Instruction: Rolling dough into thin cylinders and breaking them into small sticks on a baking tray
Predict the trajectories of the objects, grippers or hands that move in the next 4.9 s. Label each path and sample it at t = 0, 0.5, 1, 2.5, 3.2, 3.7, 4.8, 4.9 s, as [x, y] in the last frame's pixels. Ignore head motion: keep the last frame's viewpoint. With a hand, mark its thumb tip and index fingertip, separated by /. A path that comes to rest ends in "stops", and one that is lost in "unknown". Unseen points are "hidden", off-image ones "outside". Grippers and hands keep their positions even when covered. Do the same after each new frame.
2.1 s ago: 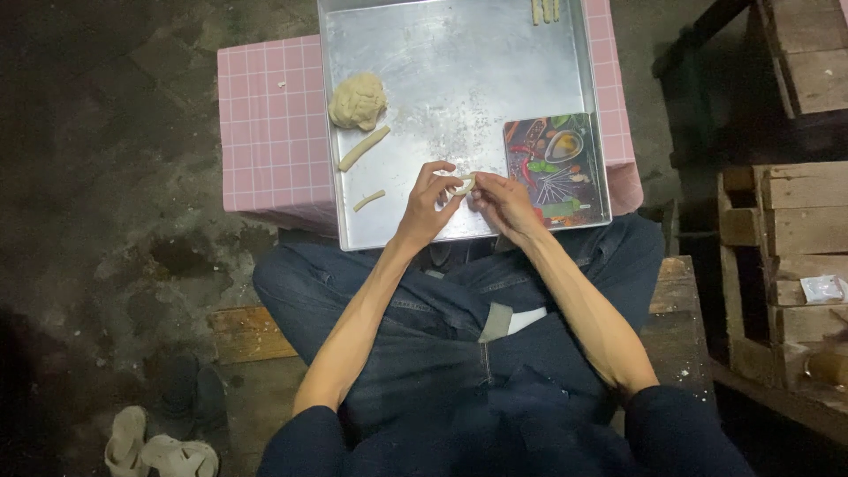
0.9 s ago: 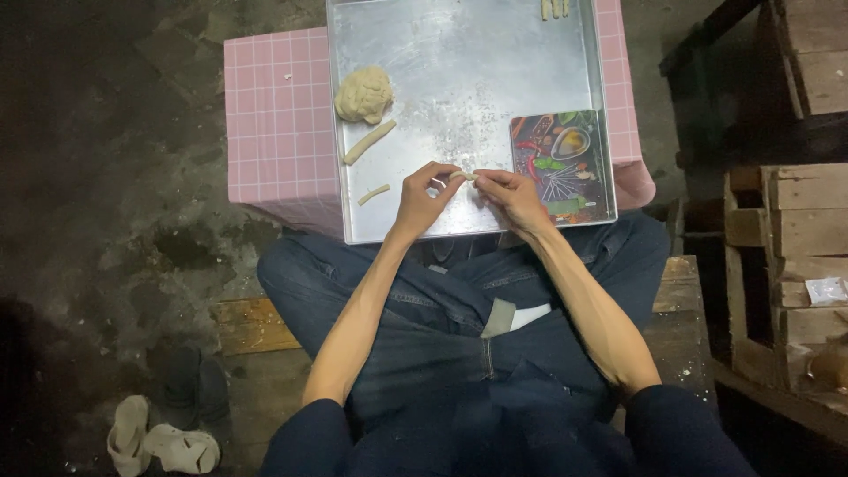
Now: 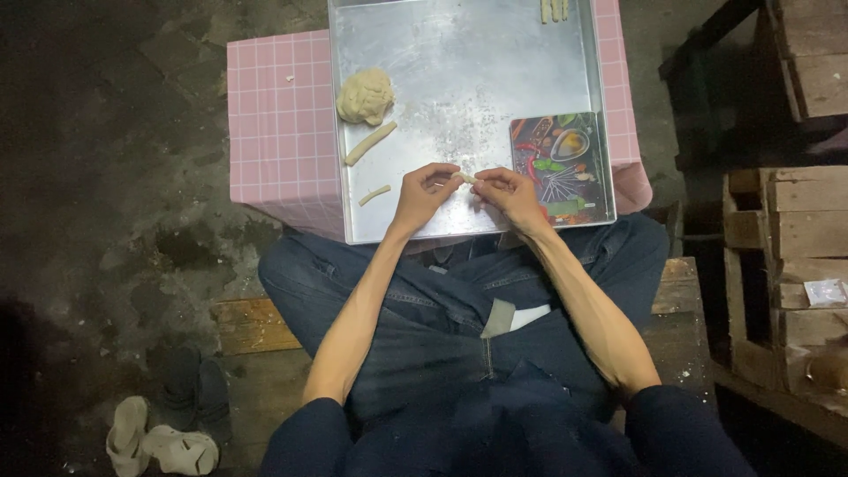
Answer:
short twisted dough stick: [468, 179] [467, 178] [468, 180] [468, 181] [469, 182] [480, 182] [518, 81] [522, 66]
left hand: [462, 179]/[459, 168] [462, 179]/[459, 168] [464, 181]/[462, 171] [468, 187]/[468, 176] [463, 183]/[458, 165] [469, 187]/[473, 176] [523, 76]/[520, 62] [523, 58]/[521, 47]
right hand: [473, 183]/[474, 175] [475, 182]/[476, 172] [473, 184]/[478, 177] [471, 185]/[471, 175] [470, 191]/[474, 167] [475, 186]/[476, 172] [571, 132]/[579, 118] [575, 132]/[583, 117]

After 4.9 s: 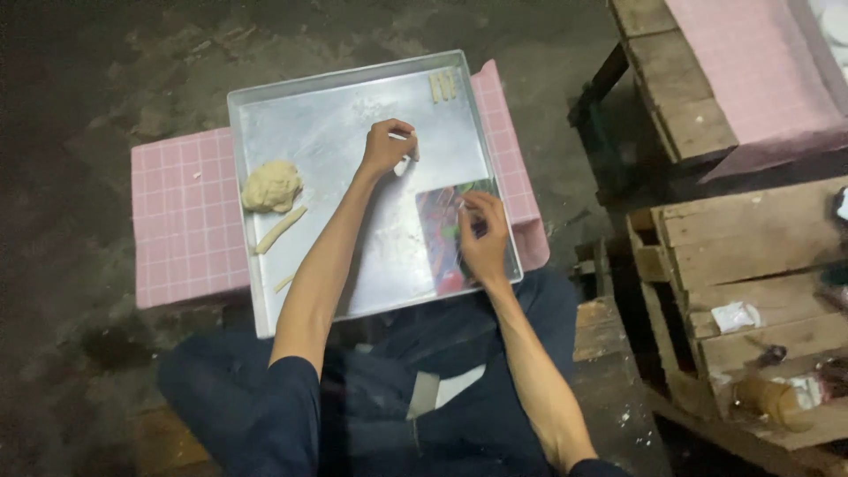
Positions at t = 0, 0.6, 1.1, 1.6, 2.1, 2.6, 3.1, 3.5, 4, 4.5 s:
short twisted dough stick: [415, 148] [419, 94] stops
thin dough strip: [284, 284] [284, 284] [284, 284] [284, 284] [284, 284] [284, 284] [284, 284] [276, 287] [457, 231] [460, 231]
left hand: [417, 140]/[414, 131] [410, 82]/[416, 83] [419, 90]/[417, 90] [410, 85]/[418, 96] [412, 93]/[419, 94] [365, 135]/[366, 129] [175, 241]/[177, 240] [198, 244]/[197, 239] [225, 246]/[226, 241] [240, 250]/[240, 243]
right hand: [460, 211]/[463, 198] [462, 207]/[459, 195] [456, 207]/[456, 198] [452, 207]/[452, 199] [453, 207]/[453, 199] [455, 216]/[455, 207] [312, 283]/[307, 270] [276, 291]/[277, 285] [459, 232]/[459, 227] [469, 241]/[465, 229]

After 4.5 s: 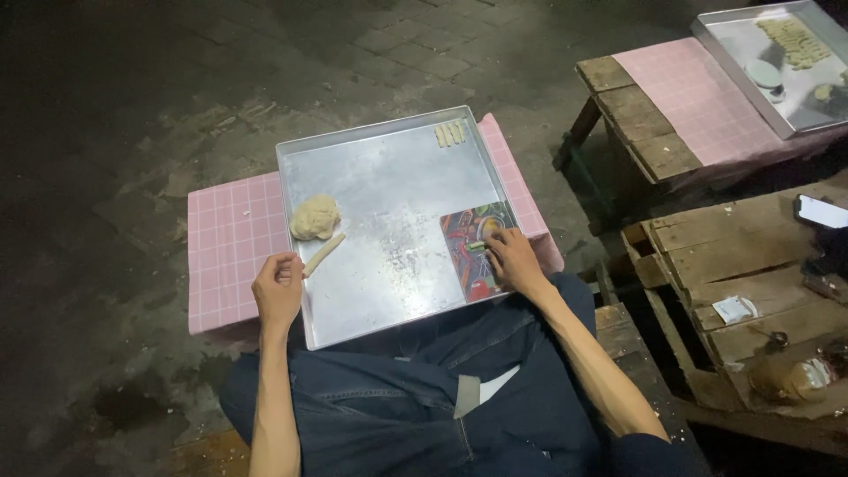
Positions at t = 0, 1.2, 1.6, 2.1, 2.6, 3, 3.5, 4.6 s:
thin dough strip: [478, 245] [470, 245] [393, 268] [394, 271] [394, 274] [395, 277] [407, 268] hidden
left hand: [298, 262]/[297, 257] [300, 262]/[300, 257] [300, 263]/[300, 259] [298, 258]/[297, 255] [301, 258]/[301, 256] [368, 285]/[363, 279] [398, 285]/[391, 271] [420, 208]/[404, 190]
right hand: [488, 252]/[483, 242] [476, 245]/[475, 243] [390, 254]/[394, 245] [355, 258]/[367, 230] [342, 238]/[357, 209] [392, 288]/[397, 270] [431, 268]/[429, 260] [452, 258]/[448, 254]

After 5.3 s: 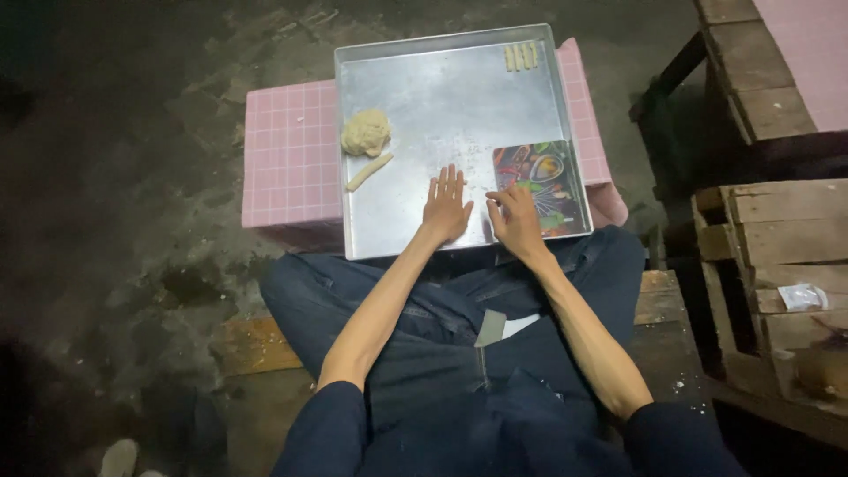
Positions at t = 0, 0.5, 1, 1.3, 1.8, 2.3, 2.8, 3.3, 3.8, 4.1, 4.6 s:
thin dough strip: hidden hidden hidden [447, 189] [454, 174] [461, 160] [446, 191] [453, 166] [458, 154] [456, 180] [442, 164]
left hand: [473, 201]/[460, 175] [476, 124]/[464, 102] [475, 163]/[463, 139] [471, 217]/[463, 191] [473, 144]/[459, 122] [475, 158]/[455, 131] [467, 222]/[447, 196] [470, 170]/[444, 144] [473, 151]/[454, 125] [473, 205]/[453, 176] [487, 176]/[471, 149]

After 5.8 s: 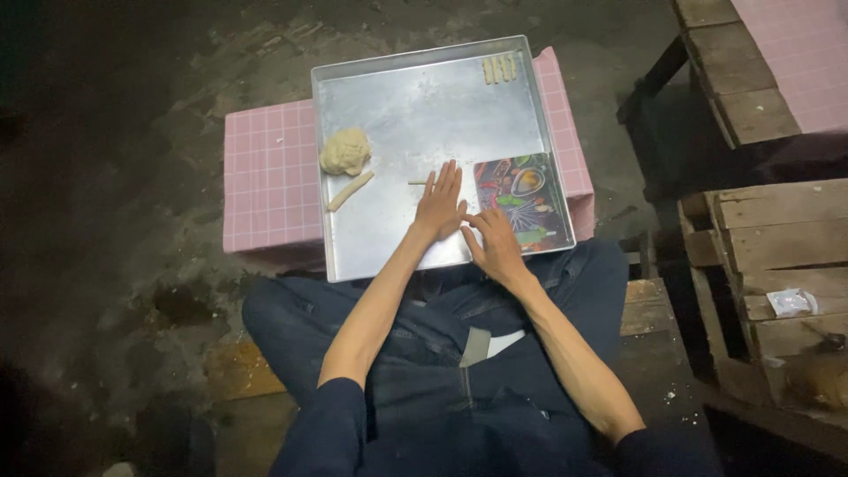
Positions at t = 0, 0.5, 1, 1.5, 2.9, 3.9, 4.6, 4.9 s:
thin dough strip: [425, 183] [427, 195] [430, 211] [430, 214] [418, 218] [411, 216] [427, 213] [428, 213]
left hand: [466, 202]/[460, 170] [464, 226]/[457, 194] [407, 221]/[405, 203] [410, 215]/[410, 213] [399, 216]/[396, 207] [400, 221]/[395, 206] [405, 213]/[404, 208] [409, 206]/[404, 198]
right hand: [462, 227]/[459, 219] [467, 223]/[464, 214] [454, 222]/[459, 217] [449, 216]/[448, 213] [420, 250]/[433, 224] [408, 242]/[417, 218] [446, 217]/[446, 213] [449, 217]/[452, 209]

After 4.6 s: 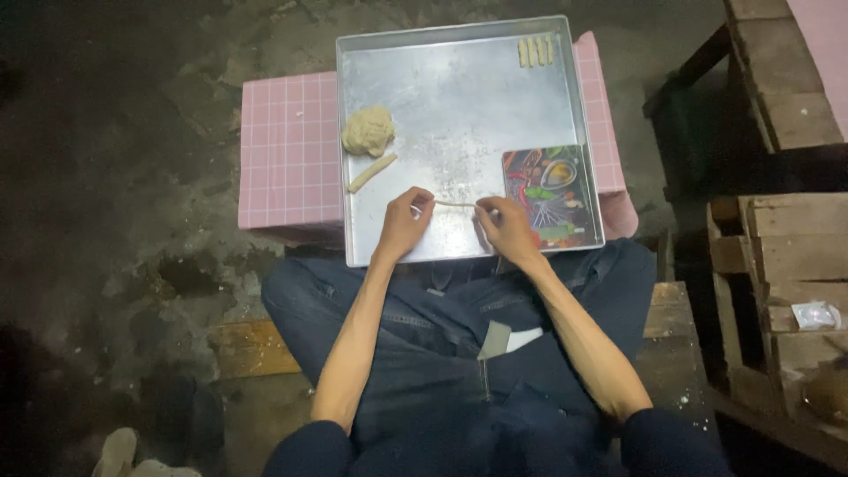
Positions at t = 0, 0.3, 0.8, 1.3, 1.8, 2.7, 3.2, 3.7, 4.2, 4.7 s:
left hand: [434, 203]/[433, 198] [440, 196]/[434, 187] [456, 202]/[454, 191] [468, 216]/[464, 203] [473, 234]/[463, 206] [464, 207]/[463, 201] stops

